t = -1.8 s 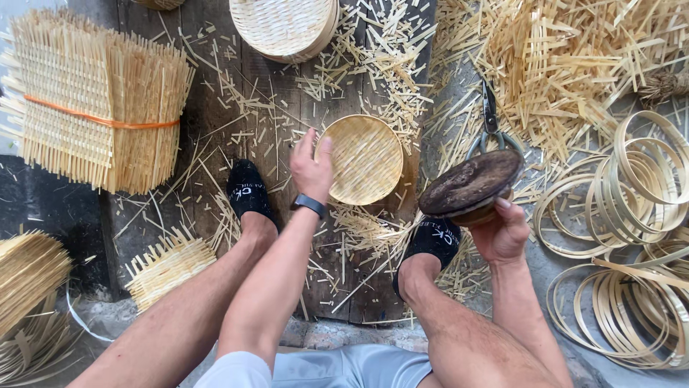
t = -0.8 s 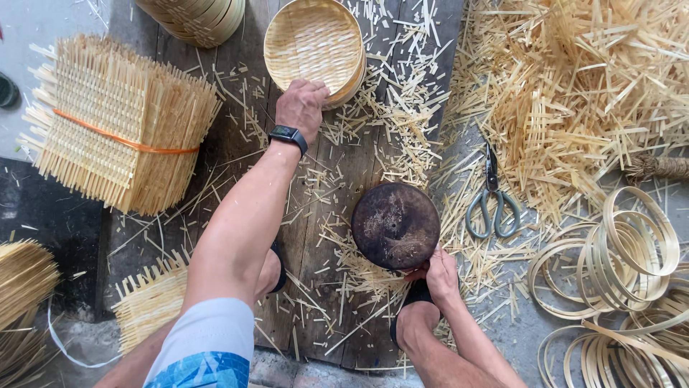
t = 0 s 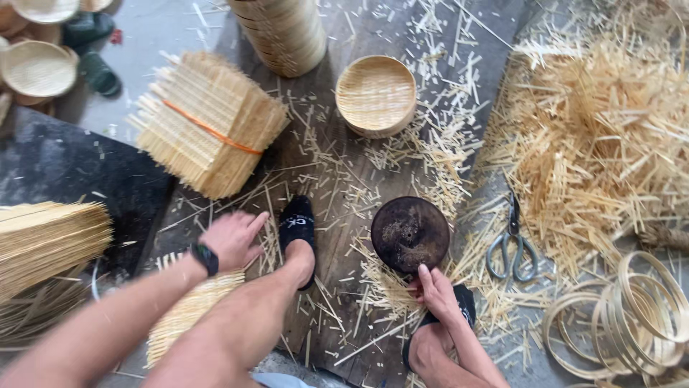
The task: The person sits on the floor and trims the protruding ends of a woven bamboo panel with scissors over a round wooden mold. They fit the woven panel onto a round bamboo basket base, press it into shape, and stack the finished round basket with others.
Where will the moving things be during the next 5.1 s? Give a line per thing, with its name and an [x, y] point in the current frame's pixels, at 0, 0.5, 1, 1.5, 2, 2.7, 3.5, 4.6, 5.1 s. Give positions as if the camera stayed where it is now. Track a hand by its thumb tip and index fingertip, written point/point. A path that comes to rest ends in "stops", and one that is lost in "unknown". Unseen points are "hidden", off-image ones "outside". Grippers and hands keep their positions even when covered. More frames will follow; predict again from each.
small pile of woven bamboo panels: [192, 308] [175, 288] [81, 155] [180, 128] [195, 127] [212, 125] [219, 126] stops
woven bamboo panel: hidden hidden hidden hidden hidden [112, 88] [421, 236] [390, 231] [411, 234]
thin bamboo hoop: [655, 296] [655, 296] [655, 296] [655, 296] [655, 296] [655, 296] [655, 296] [660, 297] outside
left hand: [257, 249]/[266, 215] [225, 298]/[222, 293] [92, 201]/[96, 176] [135, 163]/[140, 155] outside [88, 88]/[89, 87] [382, 224]/[356, 198] [350, 218]/[331, 201] [368, 190]/[360, 176]
right hand: [420, 265]/[414, 276] [425, 268]/[422, 275] [428, 269]/[426, 274] [426, 275]/[426, 278] [423, 276]/[426, 279] [427, 278]/[429, 281] [442, 253]/[444, 246] [617, 284]/[643, 284] [687, 331]/[686, 326]

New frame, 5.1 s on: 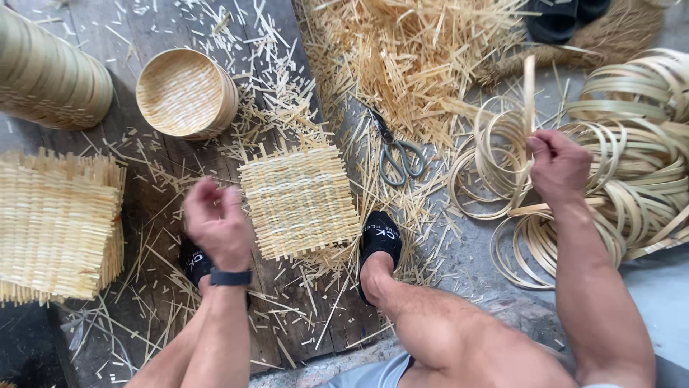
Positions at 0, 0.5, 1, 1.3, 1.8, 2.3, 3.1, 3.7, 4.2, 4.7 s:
thin bamboo hoop: [530, 110] [368, 264] outside [348, 379] [279, 248] [297, 256] [301, 199] [299, 202] [304, 201] [305, 200]
left hand: [232, 189]/[214, 181] [319, 188]/[330, 205] [282, 199]/[336, 226] [278, 196]/[304, 244] [209, 190]/[241, 181] [258, 186]/[269, 202] [269, 198]/[265, 198] [270, 206]/[262, 197] [279, 206]/[272, 201] [279, 194]/[276, 197]
right hand: [532, 138]/[531, 134] [430, 204]/[437, 160] [321, 259]/[315, 252] [322, 251]/[307, 247] [368, 142]/[344, 162] [360, 160]/[352, 193] [344, 178]/[348, 171] [339, 178]/[344, 174] [342, 175]/[348, 170] [348, 173]/[353, 169]

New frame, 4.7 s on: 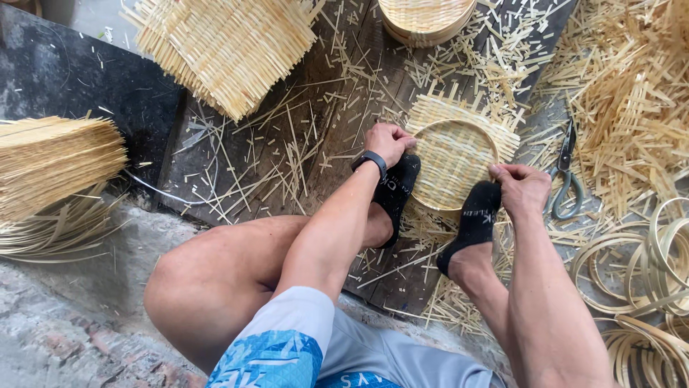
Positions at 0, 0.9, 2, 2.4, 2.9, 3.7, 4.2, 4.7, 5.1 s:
dark round wooden mold: hidden hidden hidden [443, 164] [442, 177] stops
woven bamboo panel: [456, 160] [473, 147] [500, 160] [474, 163] [471, 172] [464, 173] [465, 177] [467, 172] [465, 170]
large grey-handled scissors: [564, 175] [564, 175] [564, 175] [560, 174] [544, 220] [503, 183] stops
left hand: [415, 140]/[409, 140] [467, 131]/[466, 129] [478, 168]/[473, 148] [446, 191]/[437, 153] [442, 205]/[476, 163] [447, 204]/[460, 154] [439, 209]/[468, 162] [450, 207]/[460, 151] [456, 209]/[456, 150]
right hand: [492, 167]/[499, 166] [404, 203]/[421, 163] [641, 221]/[646, 232] [531, 199]/[571, 188] [510, 234]/[529, 239] [510, 197]/[529, 195] [502, 198]/[527, 195] [502, 203]/[534, 192] [503, 205]/[530, 194]

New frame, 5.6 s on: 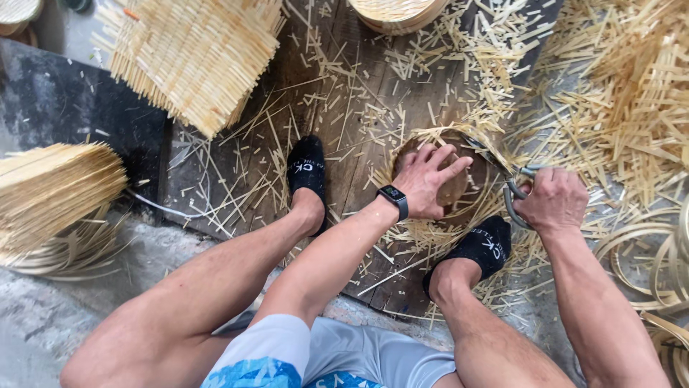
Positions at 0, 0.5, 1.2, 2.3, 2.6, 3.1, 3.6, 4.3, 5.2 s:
dark round wooden mold: [444, 176] [435, 172] [436, 174] [440, 180] [438, 173] [436, 176] [432, 180] [436, 192] [445, 174]
woven bamboo panel: [446, 176] [435, 170] [439, 169] [443, 179] [440, 173] [439, 175] [435, 180] [439, 190] [447, 174]
large grey-handled scissors: [510, 176] [514, 181] [505, 179] [500, 170] [508, 178] [509, 178] [532, 165] [594, 175] [594, 175]
left hand: [435, 214]/[468, 160] [437, 205]/[458, 151] [439, 210]/[460, 156] [443, 213]/[479, 175] [450, 211]/[468, 155] [426, 214]/[470, 180] [427, 213]/[469, 182] [459, 151]/[451, 145] [412, 185]/[415, 186]
right hand: [520, 189]/[542, 184] [522, 189]/[540, 182] [516, 184]/[536, 183] [517, 192]/[539, 179] [519, 196]/[545, 183] [525, 194]/[544, 188] [549, 189]/[561, 192] [475, 187]/[476, 191] [478, 199]/[474, 206]

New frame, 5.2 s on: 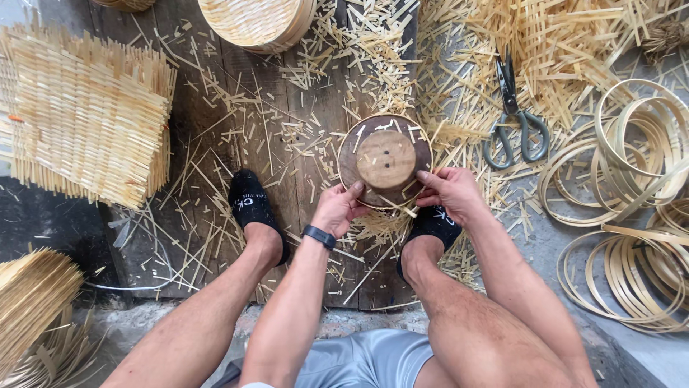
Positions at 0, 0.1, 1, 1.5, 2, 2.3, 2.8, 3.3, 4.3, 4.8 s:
dark round wooden mold: [384, 161] [386, 161] [408, 168] [459, 175] [434, 197] [425, 199] [426, 201] [383, 150] hidden hidden
woven bamboo panel: [384, 161] [386, 162] [399, 156] [346, 142] [371, 117] outside outside [245, 1] stops
woven bamboo panel: hidden hidden hidden hidden hidden hidden [92, 118] [81, 113] [378, 151] [382, 155]
thin bamboo hoop: [384, 161] [386, 162] [399, 156] [346, 142] [371, 117] outside outside [245, 1] stops
left hand: [358, 181]/[362, 181] [363, 183]/[367, 183] [398, 172]/[379, 144] [305, 121]/[303, 120] [354, 167]/[366, 155] [272, 22]/[279, 17] [283, 39]/[284, 33] [193, 155]/[110, 111] [421, 194]/[415, 188] [345, 155]/[331, 152]
right hand: [421, 174]/[421, 181] [420, 173]/[420, 181] [380, 185]/[418, 151] [490, 187]/[462, 171] [459, 203]/[440, 192] [442, 208]/[435, 187] [444, 210]/[435, 190] [397, 162]/[395, 151] [426, 165]/[422, 158] [422, 156]/[433, 138]

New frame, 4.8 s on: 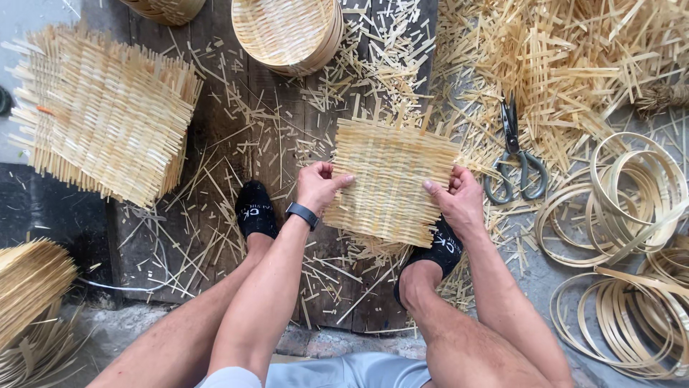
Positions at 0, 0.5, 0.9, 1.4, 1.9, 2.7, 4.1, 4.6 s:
woven bamboo panel: [390, 179] [387, 176] [376, 175] [376, 175] [376, 175] [369, 177] [366, 183] [366, 183]
thin bamboo hoop: [639, 178] [639, 178] [639, 178] [639, 178] [639, 178] [639, 178] [463, 245] [437, 275]
left hand: [353, 175]/[339, 172] [346, 175]/[338, 170] [326, 199]/[326, 173] [337, 182]/[330, 171] [335, 206]/[324, 182] [329, 175]/[324, 166] [419, 216]/[432, 216] [362, 173]/[378, 234]
right hand: [427, 184]/[438, 168] [424, 181]/[439, 164] [414, 178]/[431, 162] [412, 178]/[428, 162] [412, 178]/[429, 161] [407, 178]/[423, 161] [451, 246]/[457, 225] [392, 254]/[388, 258]

